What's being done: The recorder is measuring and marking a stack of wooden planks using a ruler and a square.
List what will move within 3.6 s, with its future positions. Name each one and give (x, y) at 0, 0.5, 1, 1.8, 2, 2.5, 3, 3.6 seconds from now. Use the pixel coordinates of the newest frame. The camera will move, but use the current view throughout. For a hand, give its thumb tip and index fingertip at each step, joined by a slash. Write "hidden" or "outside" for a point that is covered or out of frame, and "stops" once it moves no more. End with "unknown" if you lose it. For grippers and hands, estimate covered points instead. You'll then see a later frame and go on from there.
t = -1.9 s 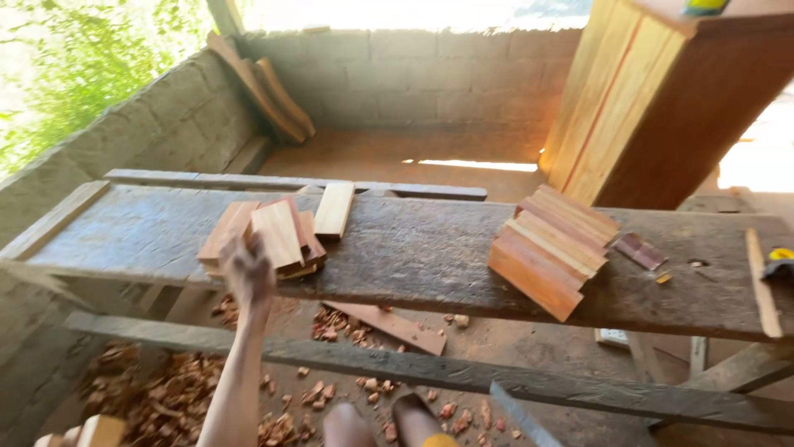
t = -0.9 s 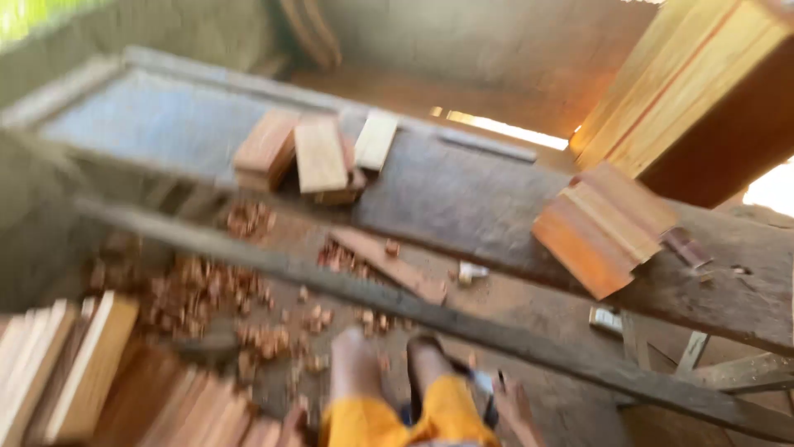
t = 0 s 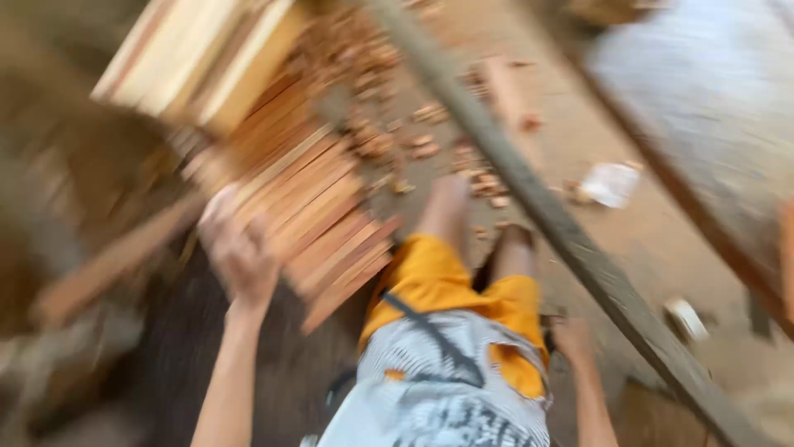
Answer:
steel try square with black handle: (547, 328) (532, 295) (514, 256) (522, 249) (528, 246) (523, 266) (549, 259) (557, 274)
bundle of short planks, orange to pale yellow: outside outside (777, 185) (774, 180) (785, 175) (673, 203) (288, 223) (323, 223)
left hand: (261, 215)/(233, 194) (686, 181)/(768, 122) (709, 174)/outside (713, 162)/outside (716, 164)/outside (611, 211)/(679, 154) (290, 256)/(260, 210) (334, 255)/(275, 192)
right hand: (555, 316)/(555, 325) (515, 308)/(520, 299) (497, 300)/(513, 276) (504, 292)/(517, 271) (507, 290)/(525, 271) (514, 290)/(525, 276) (541, 295)/(549, 292) (550, 297)/(560, 285)

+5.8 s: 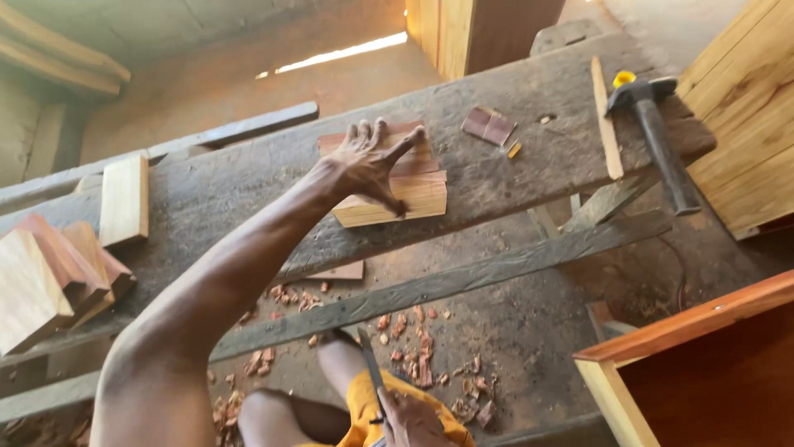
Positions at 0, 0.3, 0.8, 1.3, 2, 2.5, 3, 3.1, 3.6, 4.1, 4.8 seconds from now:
steel try square with black handle: (371, 363) (369, 392) (385, 395) (437, 446) (408, 408) outside (395, 421) (388, 430) outside outside outside
small bundle of yellow and reddish planks: (390, 197) (382, 219) (415, 225) (457, 309) outside outside stops
short reddish-brown plank: hidden hidden (405, 214) (422, 314) outside outside outside outside outside outside outside
stack of short pinkish planks: (378, 147) (370, 175) (402, 198) (402, 198) hidden hidden hidden hidden hidden hidden hidden
left hand: (405, 223)/(418, 132) (398, 240)/(402, 161) (410, 235)/(415, 199) (435, 339)/(408, 304) outside outside outside outside outside outside outside
right hand: outside/(388, 415) outside/(388, 421) outside/(401, 420) outside/(423, 419) outside/(424, 421) outside/(423, 430) outside/(425, 435) outside/(413, 438) outside outside outside

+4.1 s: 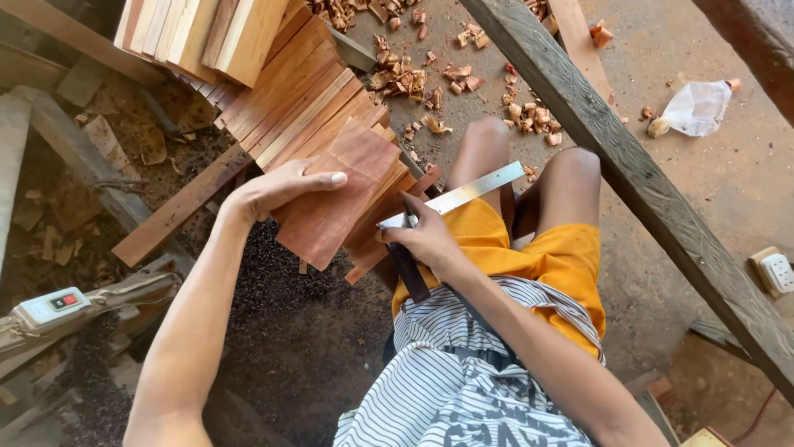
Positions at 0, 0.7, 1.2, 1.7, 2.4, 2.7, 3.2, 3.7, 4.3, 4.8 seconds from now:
steel try square with black handle: (444, 202) (429, 122) (370, 126) (472, 91) (534, 138) (364, 183) (314, 170) (315, 169) (316, 170) (292, 146)
clear pen with black cap: (409, 216) (387, 169) (364, 172) (452, 115) (642, 229) (468, 243) (414, 233) (411, 229) (470, 219) (330, 145)
short reddish-brown plank: (336, 194) (334, 215) (348, 245) (347, 231) (329, 217) stops
left hand: (339, 184)/(329, 184) (320, 217)/(332, 207) (330, 255)/(376, 228) (393, 272)/(372, 237) (367, 230)/(347, 203) (390, 264)/(340, 190) (368, 260)/(365, 221) stops
right hand: (386, 230)/(394, 192) (376, 198)/(360, 165) (371, 194)/(343, 188) (451, 125)/(433, 75) (587, 192)/(577, 197) (422, 249)/(415, 246) (372, 235)/(369, 243) (375, 231)/(371, 239) (478, 176)/(429, 184) (313, 141)/(300, 129)

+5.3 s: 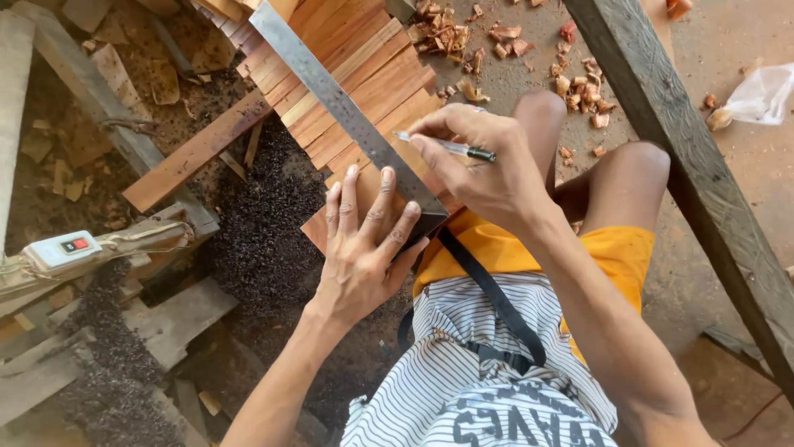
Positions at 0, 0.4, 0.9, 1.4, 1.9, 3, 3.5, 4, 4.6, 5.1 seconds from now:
steel try square with black handle: (362, 130) (363, 129) (367, 134) (584, 123) (479, 268) (409, 193) (405, 187) (407, 188) (439, 207) (551, 152)
clear pen with black cap: (447, 145) (445, 170) (460, 218) (635, 220) (550, 291) (535, 206) (460, 193) (450, 186) (539, 282) (629, 287)
short reddish-brown plank: (378, 199) (378, 199) (378, 199) (393, 186) (395, 214) (395, 214) (395, 214) (395, 214) (395, 214) (399, 206)
left hand: (421, 241)/(413, 203) (425, 241)/(419, 205) (420, 242)/(419, 203) (383, 246)/(381, 199) (418, 263)/(405, 228) (373, 207)/(356, 182) (375, 205)/(357, 174) (378, 204)/(359, 173) (380, 198)/(363, 176) (395, 252)/(380, 206)
right hand: (424, 133)/(412, 123) (422, 171)/(418, 157) (442, 217)/(439, 224) (597, 205)/(604, 169) (511, 276)/(509, 259) (506, 171)/(514, 188) (443, 189)/(446, 169) (431, 184)/(428, 162) (511, 238)/(503, 233) (577, 241)/(559, 256)

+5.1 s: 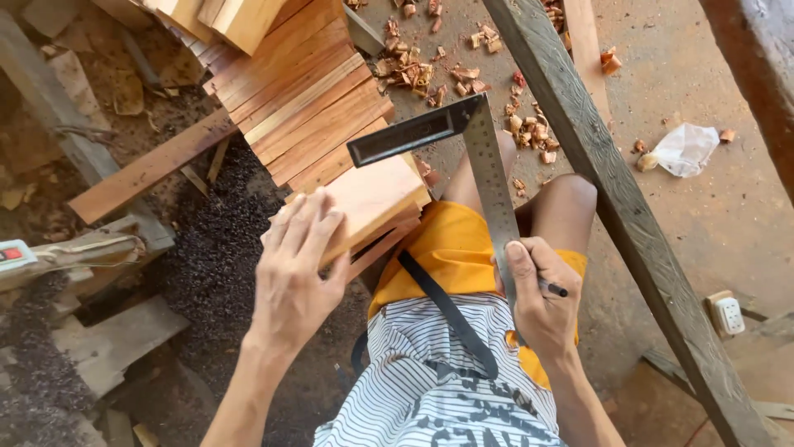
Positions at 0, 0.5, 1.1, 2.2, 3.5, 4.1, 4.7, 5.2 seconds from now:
steel try square with black handle: (488, 168) (383, 239) (373, 231) (374, 231) (375, 234) (375, 231) (384, 248) (384, 254)
clear pen with black cap: (550, 287) (468, 308) (467, 308) (469, 307) (469, 293) (442, 254) (403, 221) (498, 286)
short reddish-brown plank: (354, 211) (331, 222) (330, 216) (331, 216) (328, 216) (328, 215) (325, 221) (327, 230)
left hand: (347, 254)/(334, 209) (317, 257)/(297, 212) (318, 246)/(299, 211) (320, 248)/(302, 212) (320, 248)/(302, 214) (320, 248)/(304, 212) (322, 247)/(303, 211) (300, 244)/(298, 218)
right hand: (509, 246)/(494, 260) (429, 280)/(425, 296) (425, 284)/(424, 300) (425, 283)/(422, 299) (430, 269)/(428, 277) (416, 251)/(409, 238) (378, 207)/(369, 195) (461, 257)/(442, 255)

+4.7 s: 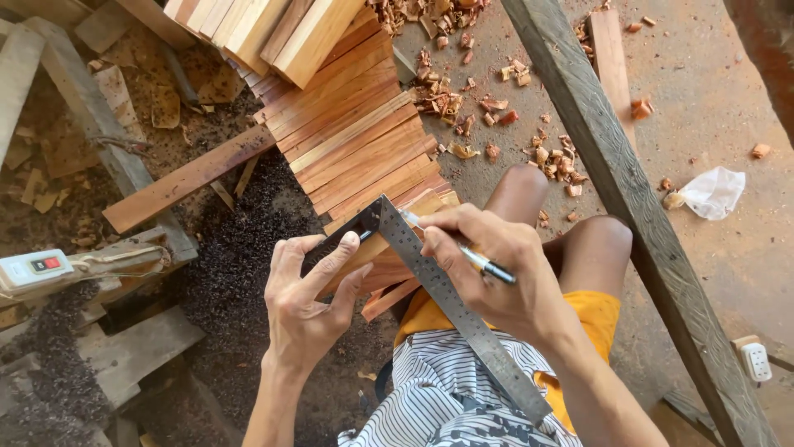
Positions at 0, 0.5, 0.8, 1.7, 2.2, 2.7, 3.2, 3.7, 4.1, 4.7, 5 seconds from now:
steel try square with black handle: (431, 274) (430, 280) (527, 353) (620, 279) (447, 318) (394, 249) (391, 243) (394, 245) (395, 246) (402, 249) (407, 255)
clear pen with black cap: (462, 250) (554, 321) (576, 381) (612, 366) (551, 349) (476, 254) (459, 228) (444, 252) (445, 253) (435, 243) (519, 290)
short reddish-brown plank: (375, 245) (377, 254) (388, 269) (373, 265) stops
left hand: (366, 270)/(354, 234) (347, 266)/(349, 240) (476, 384)/(480, 351) (356, 302)/(396, 301) (363, 313)/(366, 283) (340, 257)/(326, 238) (356, 264)/(336, 240) (359, 269)/(340, 242) (360, 271)/(343, 243) (362, 269)/(343, 243) (354, 262)/(337, 240)
right hand: (438, 234)/(427, 222) (518, 289)/(493, 284) (562, 352)/(502, 328) (576, 342)/(565, 327) (488, 316)/(489, 296) (440, 256)/(444, 242) (485, 209)/(466, 207) (431, 248)/(432, 235) (432, 250)/(430, 237) (418, 240)/(418, 224) (484, 287)/(484, 275)

